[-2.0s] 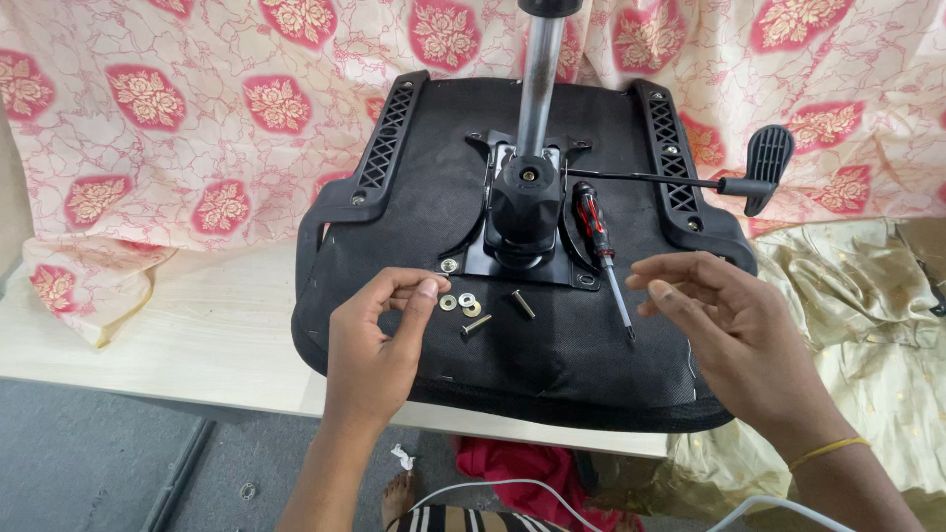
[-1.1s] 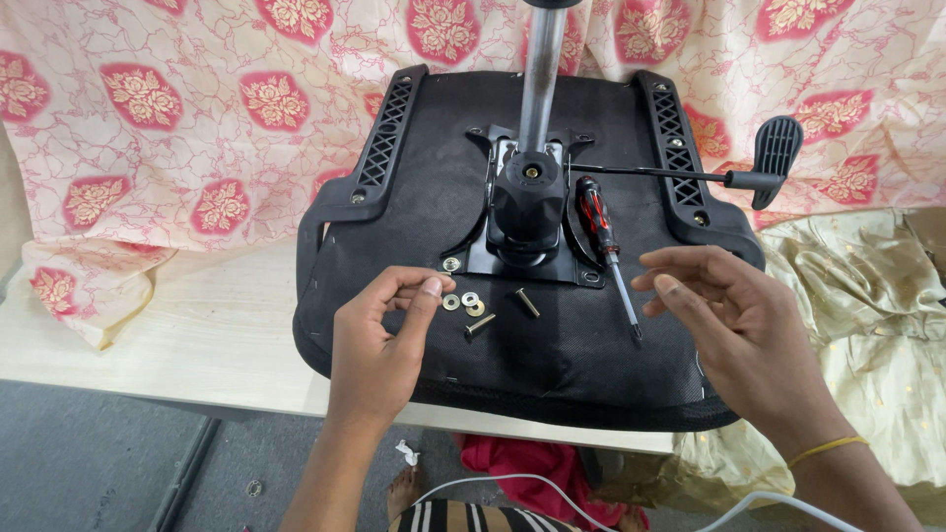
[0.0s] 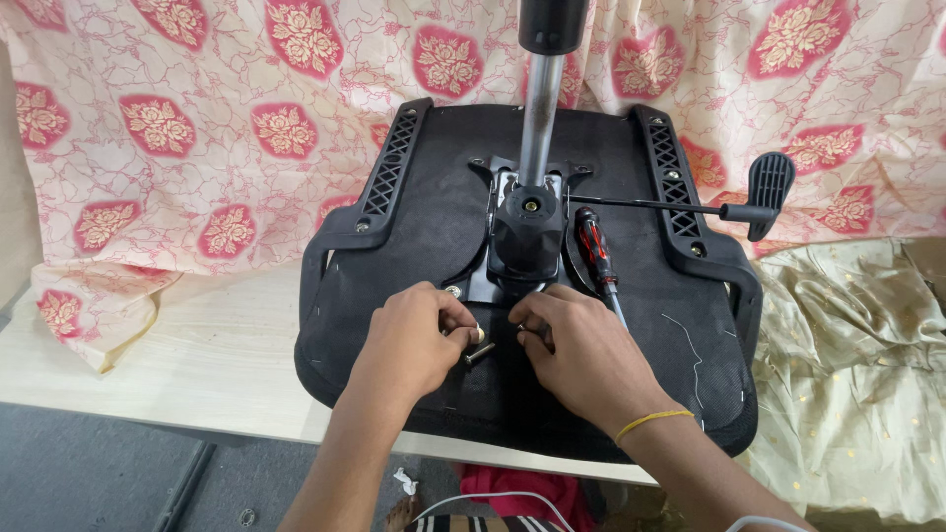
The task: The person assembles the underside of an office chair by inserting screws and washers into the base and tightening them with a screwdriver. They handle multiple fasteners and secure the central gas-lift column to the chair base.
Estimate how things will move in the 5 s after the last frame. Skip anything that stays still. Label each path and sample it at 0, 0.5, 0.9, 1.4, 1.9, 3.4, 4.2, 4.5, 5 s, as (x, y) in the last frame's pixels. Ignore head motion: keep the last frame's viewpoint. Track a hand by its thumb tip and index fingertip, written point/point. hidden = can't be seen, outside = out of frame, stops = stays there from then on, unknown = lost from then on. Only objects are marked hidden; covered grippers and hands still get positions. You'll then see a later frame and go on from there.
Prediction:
metal screw: (523, 327) (536, 318) (567, 303) (562, 310) (565, 317) hidden hidden hidden hidden
metal washer: (477, 334) (479, 326) (540, 315) (547, 317) (557, 318) hidden hidden hidden hidden
left hand: (473, 339)/(467, 335) (473, 326)/(467, 318) (536, 315)/(542, 304) (542, 312)/(547, 302) (558, 327)/(556, 318) (567, 297)/(569, 286) (571, 273)/(574, 259) stops
right hand: (522, 341)/(518, 323) (538, 329)/(529, 309) (589, 298)/(586, 284) (586, 305)/(578, 298) (587, 317)/(580, 306) (605, 297)/(603, 286) stops

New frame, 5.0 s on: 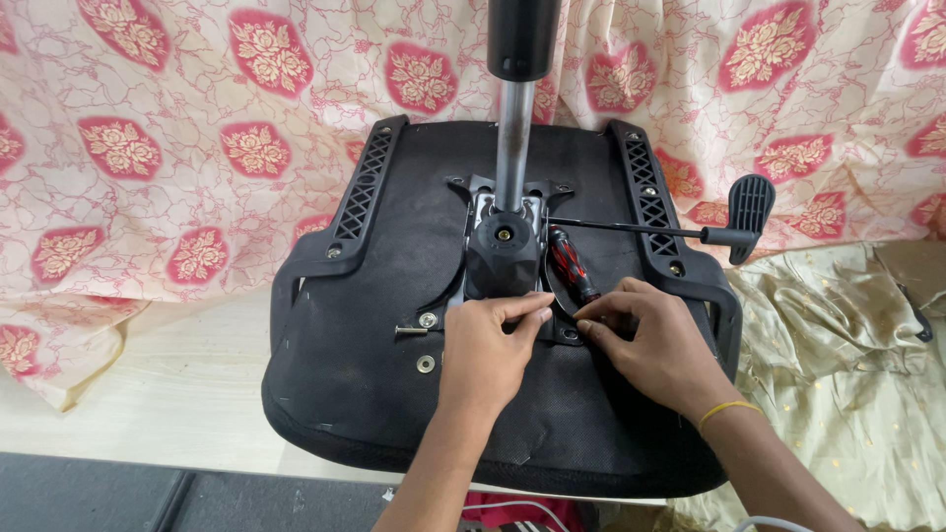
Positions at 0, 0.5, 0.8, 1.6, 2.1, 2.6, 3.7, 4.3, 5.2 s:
red and black screwdriver: (576, 278) (587, 298) (631, 303) (658, 205) (642, 216) (635, 224) (617, 229) (616, 234) (611, 228)
left hand: (547, 311)/(552, 297) (553, 318)/(558, 302) (563, 321)/(569, 306) (572, 315)/(575, 310) (570, 327)/(573, 317) (575, 329)/(565, 292) (575, 330)/(570, 296) (578, 331)/(574, 311) (576, 325)/(573, 313)
right hand: (583, 330)/(580, 315) (567, 281)/(591, 262) (610, 277)/(627, 277) (649, 194)/(684, 184) (631, 211)/(665, 197) (626, 220)/(663, 204) (652, 197)/(639, 130) (605, 187)/(609, 125) (647, 177)/(624, 107)

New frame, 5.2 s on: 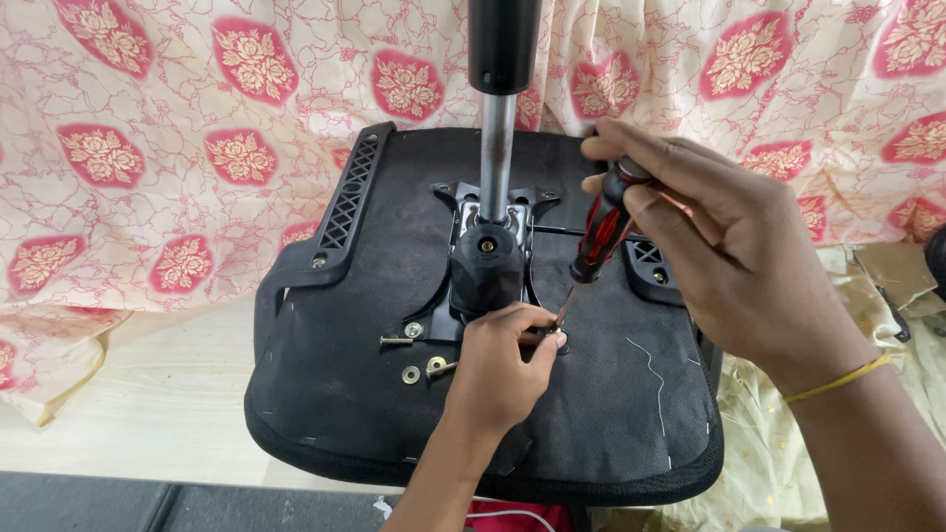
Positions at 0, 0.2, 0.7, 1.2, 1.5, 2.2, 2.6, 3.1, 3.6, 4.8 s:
red and black screwdriver: (596, 242) (589, 249) (588, 241) (596, 241) (591, 250) (585, 262) (593, 263) (598, 255) (600, 240) (584, 236)
metal screw: (557, 331) (559, 332) (562, 330) (558, 336) (555, 337) (554, 340) (555, 339) (550, 347) stops
left hand: (564, 335)/(561, 323) (564, 335)/(565, 322) (569, 334)/(563, 285) (577, 349)/(560, 278) (581, 352)/(557, 279) (576, 349)/(555, 280) (576, 350)/(552, 275) (585, 370)/(561, 279) (605, 262)/(588, 209) (617, 243)/(579, 211)
right hand: (630, 193)/(607, 123) (617, 209)/(591, 139) (591, 184)/(584, 133) (607, 191)/(597, 133) (594, 200)/(580, 143) (594, 191)/(581, 153) (592, 204)/(595, 150) (641, 181)/(620, 147) (629, 188)/(609, 130) (609, 199)/(580, 143)

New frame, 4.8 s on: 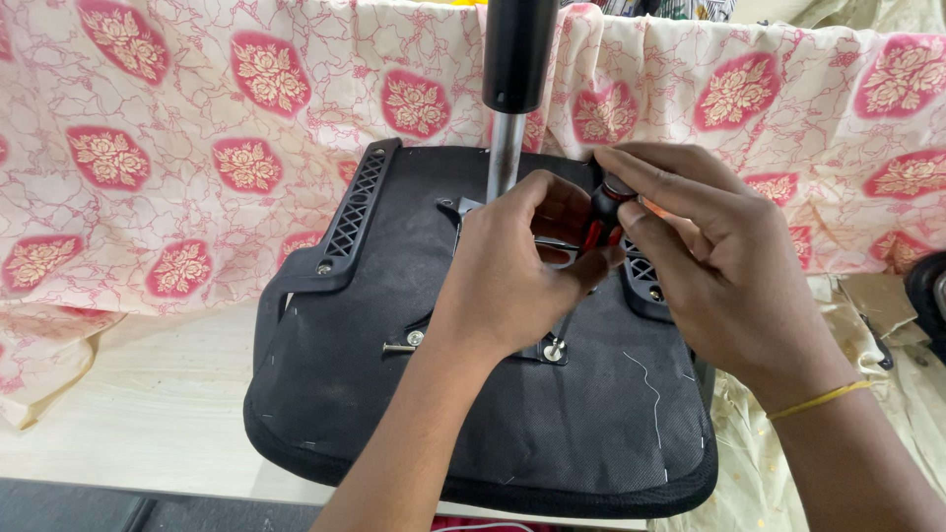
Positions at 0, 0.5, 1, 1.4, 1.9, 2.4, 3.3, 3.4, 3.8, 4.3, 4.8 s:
red and black screwdriver: (596, 248) (595, 245) (605, 253) (609, 247) (604, 228) (602, 241) (612, 234) (613, 230) (611, 246) (604, 254) (605, 252)
metal screw: (554, 350) (557, 351) (564, 350) (582, 337) (588, 327) (591, 343) (591, 329) (591, 328) (591, 334) stops
left hand: (626, 256)/(591, 225) (622, 255)/(603, 228) (636, 260)/(609, 218) (623, 236)/(626, 203) (632, 236)/(589, 181) (615, 241)/(582, 138) (626, 238)/(608, 157) (628, 238)/(616, 124) (628, 244)/(605, 175) (615, 254)/(590, 186) (625, 272)/(601, 158)
right hand: (623, 213)/(597, 160) (622, 210)/(608, 167) (617, 223)/(623, 184) (629, 206)/(612, 164) (622, 211)/(607, 158) (626, 209)/(606, 162) (623, 212)/(614, 150) (636, 202)/(618, 150) (616, 214)/(605, 158) (594, 230)/(589, 171) (610, 218)/(603, 174)

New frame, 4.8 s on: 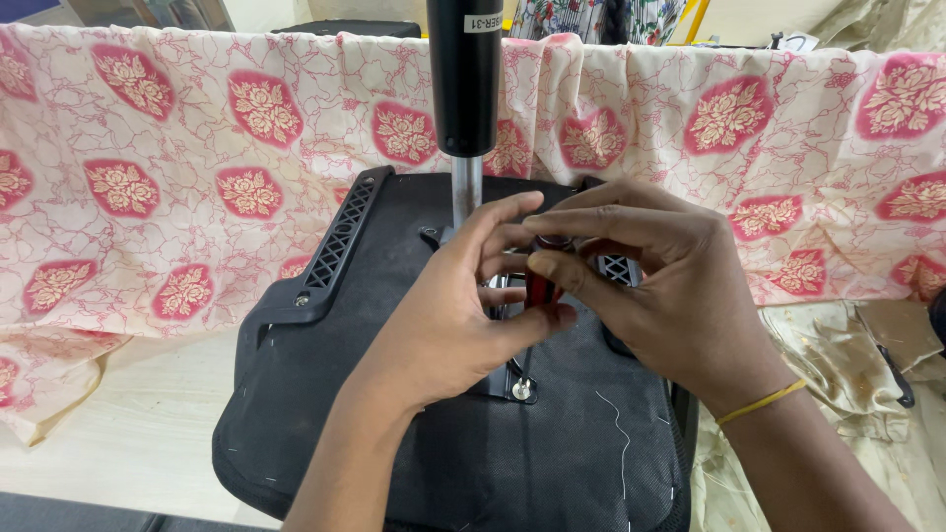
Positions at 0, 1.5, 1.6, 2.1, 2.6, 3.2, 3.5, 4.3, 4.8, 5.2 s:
left hand: (562, 319)/(543, 202) (540, 290)/(540, 180) (553, 312)/(534, 186) (546, 305)/(554, 204) (533, 296)/(538, 188) (563, 289)/(534, 208) (560, 300)/(543, 196) (567, 302)/(533, 197) (555, 303)/(530, 177) (549, 299)/(538, 206)
right hand: (543, 266)/(534, 222) (562, 270)/(539, 219) (557, 273)/(538, 225) (563, 269)/(549, 223) (582, 258)/(550, 203) (569, 251)/(535, 212) (557, 270)/(537, 226) (547, 287)/(539, 230) (555, 266)/(532, 221) (568, 256)/(535, 213)

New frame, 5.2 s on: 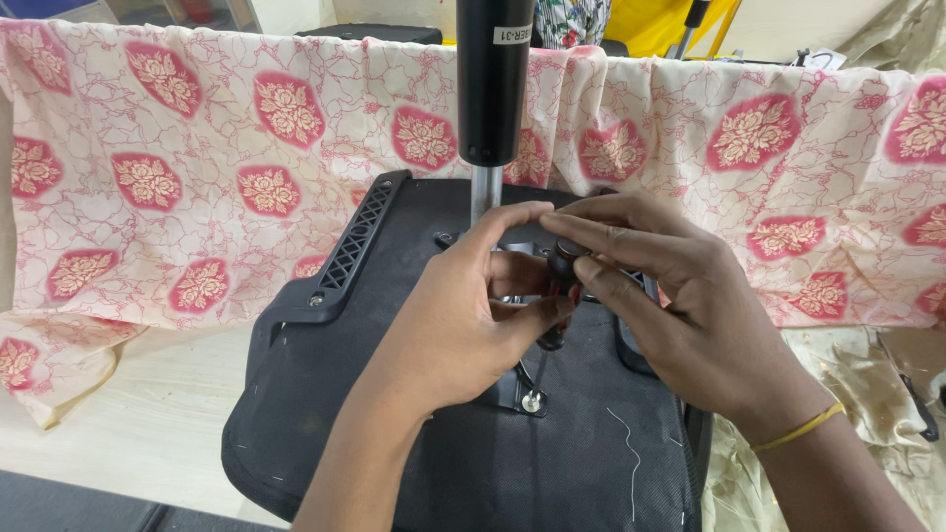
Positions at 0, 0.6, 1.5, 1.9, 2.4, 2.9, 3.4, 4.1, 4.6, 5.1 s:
left hand: (561, 311)/(553, 217) (558, 316)/(546, 273) (568, 323)/(550, 179) (554, 316)/(551, 253) (561, 319)/(568, 255) (588, 342)/(577, 274) (579, 345)/(552, 264) (570, 326)/(552, 248) (567, 329)/(548, 258) (570, 344)/(543, 262)
right hand: (582, 268)/(550, 224) (561, 271)/(545, 237) (568, 282)/(553, 238) (572, 275)/(553, 233) (574, 286)/(549, 242) (558, 314)/(556, 260) (563, 307)/(546, 257) (578, 287)/(561, 235) (578, 302)/(574, 249) (558, 317)/(559, 243)

